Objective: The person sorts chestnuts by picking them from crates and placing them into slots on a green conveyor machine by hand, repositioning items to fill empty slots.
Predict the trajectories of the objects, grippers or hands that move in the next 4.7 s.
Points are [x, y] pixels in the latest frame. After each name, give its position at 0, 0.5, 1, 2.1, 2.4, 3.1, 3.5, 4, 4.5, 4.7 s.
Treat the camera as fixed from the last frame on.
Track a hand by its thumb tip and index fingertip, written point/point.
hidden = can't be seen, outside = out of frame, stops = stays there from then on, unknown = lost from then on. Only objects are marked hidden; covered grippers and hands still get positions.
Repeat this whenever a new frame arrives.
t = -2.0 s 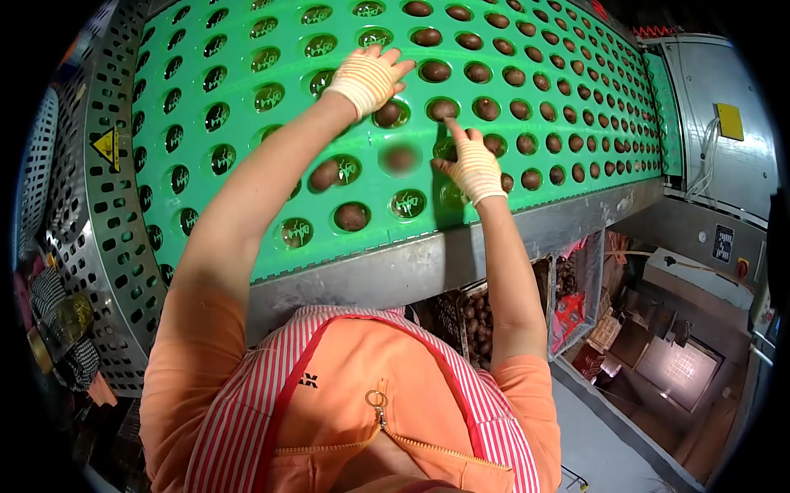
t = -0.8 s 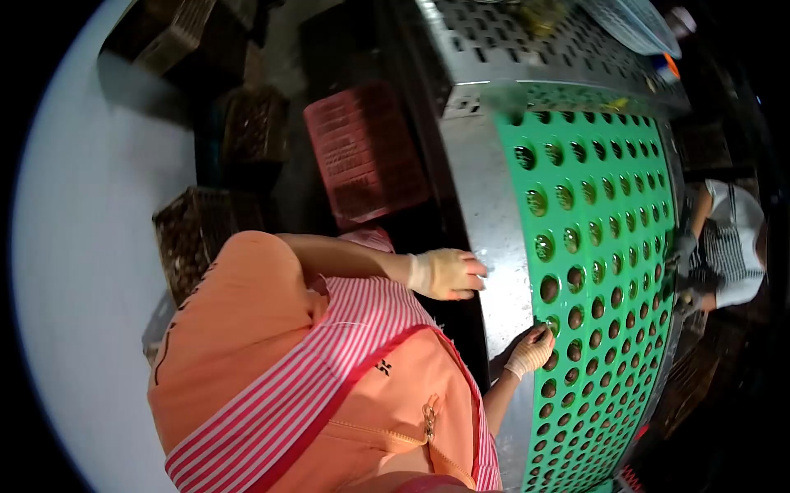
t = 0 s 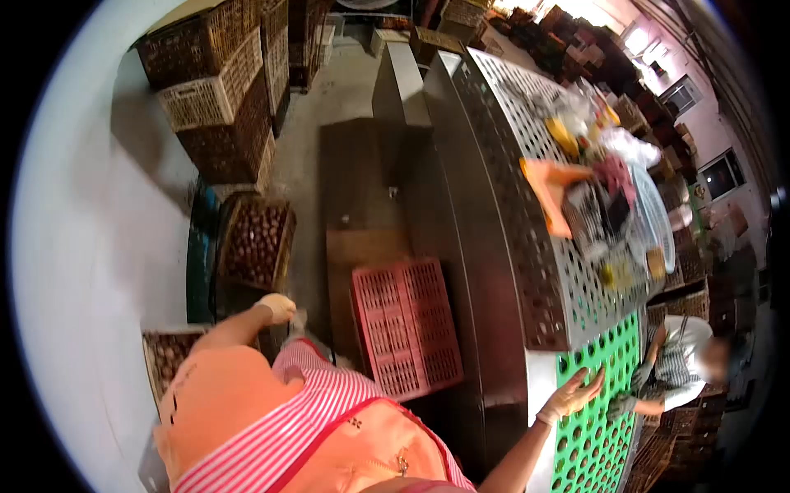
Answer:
left hand: [289, 316]/[291, 311] [239, 304]/[241, 303] [256, 249]/[258, 250] [300, 147]/[300, 151] [342, 110]/[344, 114] [445, 243]/[460, 251] [543, 347]/[572, 347] [552, 393]/[572, 380] outside outside
right hand: [587, 370]/[604, 369] [585, 321]/[599, 329] [587, 326]/[598, 334] [477, 338]/[470, 349] [395, 269]/[398, 283] [286, 329]/[289, 341] [314, 392]/[319, 398] outside outside outside

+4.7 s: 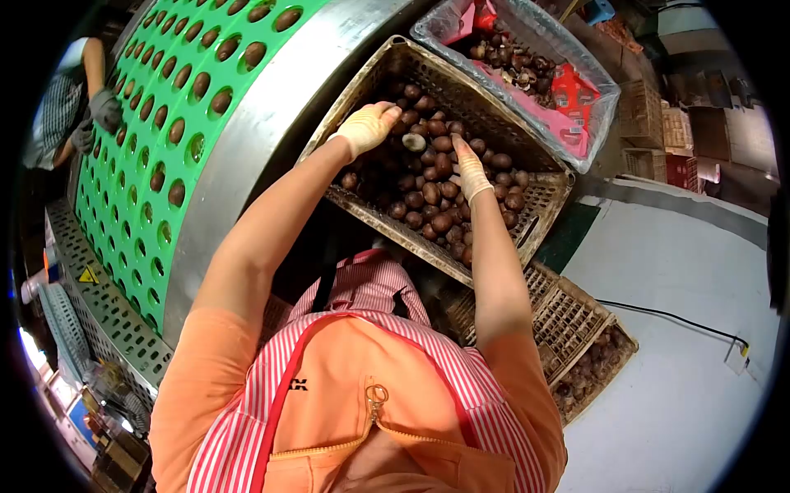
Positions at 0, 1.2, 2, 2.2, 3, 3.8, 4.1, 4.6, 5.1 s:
pale whitish chestnut: [413, 143] [426, 165] [155, 208] [152, 229] [154, 201] stops
handful of brown chestnuts: hidden [416, 148] [129, 222] [133, 242] hidden hidden hidden hidden hidden
left hand: [397, 113]/[391, 108] [416, 182]/[425, 130] [147, 228]/[121, 204] [143, 248]/[129, 240] [108, 194]/[107, 190] [152, 190]/[145, 177] [115, 192]/[105, 187] [113, 180]/[107, 169] [123, 177]/[111, 163]
right hand: [453, 132]/[453, 138] [431, 141]/[416, 147] [114, 219]/[128, 214] [127, 231]/[132, 215] [138, 100]/[145, 90] [209, 146]/[201, 131] [212, 144]/[205, 128] stops

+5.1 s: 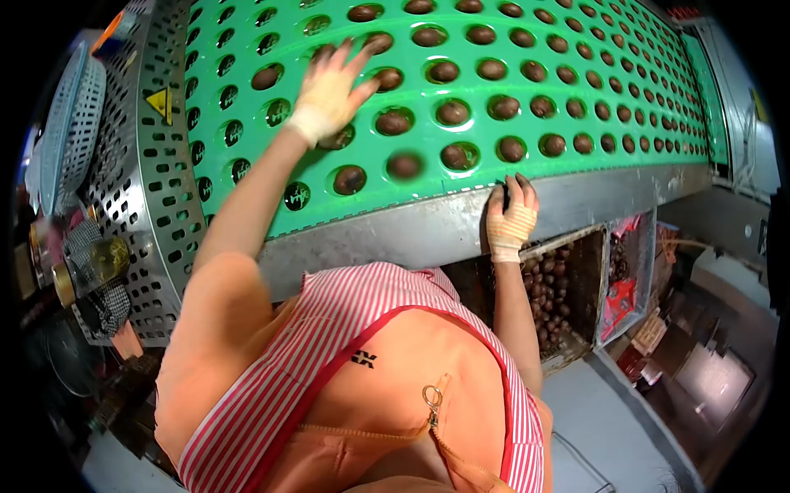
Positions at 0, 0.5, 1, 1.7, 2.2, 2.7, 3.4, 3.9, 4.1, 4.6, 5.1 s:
handful of brown chestnuts: hidden hidden [527, 307] [538, 310] [542, 312] [545, 298] [563, 340] [574, 323] [589, 302] [597, 210] [578, 182]
brown chestnut: hidden hidden hidden hidden hidden hidden hidden hidden [593, 232] [335, 100] [330, 90]
left hand: [371, 81]/[370, 45] [423, 124]/[416, 85] [526, 313]/[532, 288] [532, 298]/[535, 271] [533, 295]/[527, 271] [525, 275]/[524, 264] [534, 276]/[531, 269] [587, 301]/[584, 288] [596, 249]/[597, 231] [346, 115]/[318, 93] [313, 90]/[291, 72]
right hand: [499, 189]/[509, 177] [539, 261]/[552, 247] [534, 307]/[542, 298] [531, 318]/[538, 298] [534, 319]/[541, 297] [534, 304]/[544, 284] [573, 346]/[569, 332] [586, 331]/[582, 316] [603, 310]/[600, 289] [613, 226]/[611, 189] [592, 192]/[584, 158]

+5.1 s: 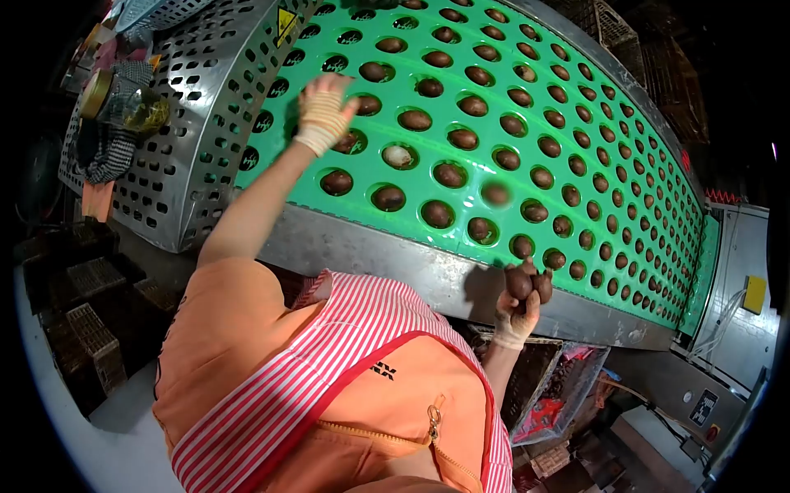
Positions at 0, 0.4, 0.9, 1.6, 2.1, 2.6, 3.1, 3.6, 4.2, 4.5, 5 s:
handful of brown chestnuts: [527, 283] [428, 197] [439, 190] [402, 185] [429, 279] [401, 413] hidden hidden hidden hidden hidden
handful of brown chestnuts: hidden hidden hidden hidden hidden hidden hidden hidden [394, 355] [388, 260] [358, 122]
handful of brown chestnuts: hidden hidden hidden hidden hidden hidden hidden [392, 350] [395, 356] [420, 374] [445, 135]
left hand: [353, 99]/[346, 75] [415, 218]/[417, 178] [353, 172]/[348, 131] [386, 169]/[388, 137] [420, 117]/[427, 92] [464, 178]/[482, 176] [403, 333]/[424, 332] [374, 330]/[402, 315] [385, 354]/[399, 341] [403, 259]/[417, 260] [362, 136]/[372, 119]
right hand: [535, 296]/[543, 267] [421, 196]/[433, 167] [412, 196]/[430, 176] [388, 192]/[399, 158] [440, 266]/[452, 263] [414, 413]/[429, 415] [396, 378]/[418, 376] [379, 352]/[398, 343] [383, 354]/[401, 345] [433, 376]/[452, 364] [420, 140]/[451, 128]

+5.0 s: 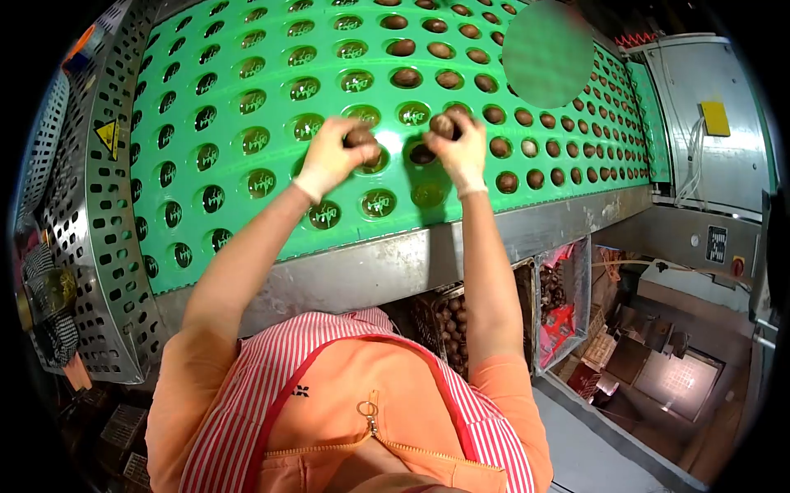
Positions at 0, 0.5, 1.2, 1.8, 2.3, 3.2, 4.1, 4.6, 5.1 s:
handful of brown chestnuts: [360, 139] [368, 72] hidden hidden hidden hidden hidden hidden hidden
handful of brown chestnuts: [446, 126] [425, 189] hidden hidden hidden hidden hidden hidden hidden
handful of brown chestnuts: hidden hidden hidden hidden hidden [368, 186] [344, 86] hidden hidden
handful of brown chestnuts: hidden hidden hidden [514, 353] [504, 352] [533, 290] [393, 91] hidden hidden
left hand: [374, 152]/[371, 132] [377, 77]/[378, 69] [428, 163]/[433, 153] [494, 334]/[500, 320] [463, 337]/[456, 318] [384, 207]/[373, 181] [333, 97]/[347, 77] [406, 156]/[408, 125] [497, 195]/[499, 161]
right hand: [426, 137]/[446, 117] [417, 204]/[414, 174] [458, 229]/[466, 216] [498, 357]/[513, 350] [497, 353]/[508, 347] [536, 289]/[533, 270] [392, 92]/[376, 79] [410, 193]/[412, 178] [506, 357]/[520, 351]

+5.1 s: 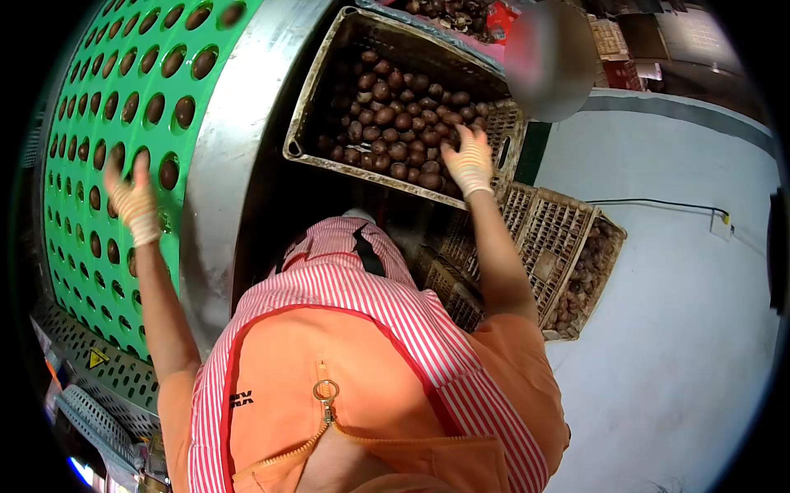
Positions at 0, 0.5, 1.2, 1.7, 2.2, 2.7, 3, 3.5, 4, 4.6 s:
handful of brown chestnuts: hidden hidden hidden [371, 137] [360, 150] [144, 329] [148, 344] [104, 337] hidden hidden
handful of brown chestnuts: hidden hidden hidden [427, 131] [432, 121] [154, 194] [137, 314] [91, 288] hidden hidden
left hand: [143, 151]/[116, 146] [387, 125]/[403, 98] [374, 150]/[382, 129] [374, 156]/[371, 131] [365, 165]/[363, 150] [154, 326]/[139, 323] [152, 338]/[144, 340] [95, 333]/[98, 332] [119, 324]/[119, 321] [126, 288]/[111, 296]
right hand: [445, 149]/[459, 124] [429, 144]/[438, 120] [421, 143]/[421, 120] [419, 147]/[423, 127] [419, 126]/[429, 111] [170, 222]/[149, 200] [150, 327]/[140, 313] [85, 303]/[84, 288] [102, 264]/[93, 257] [210, 183]/[207, 163]

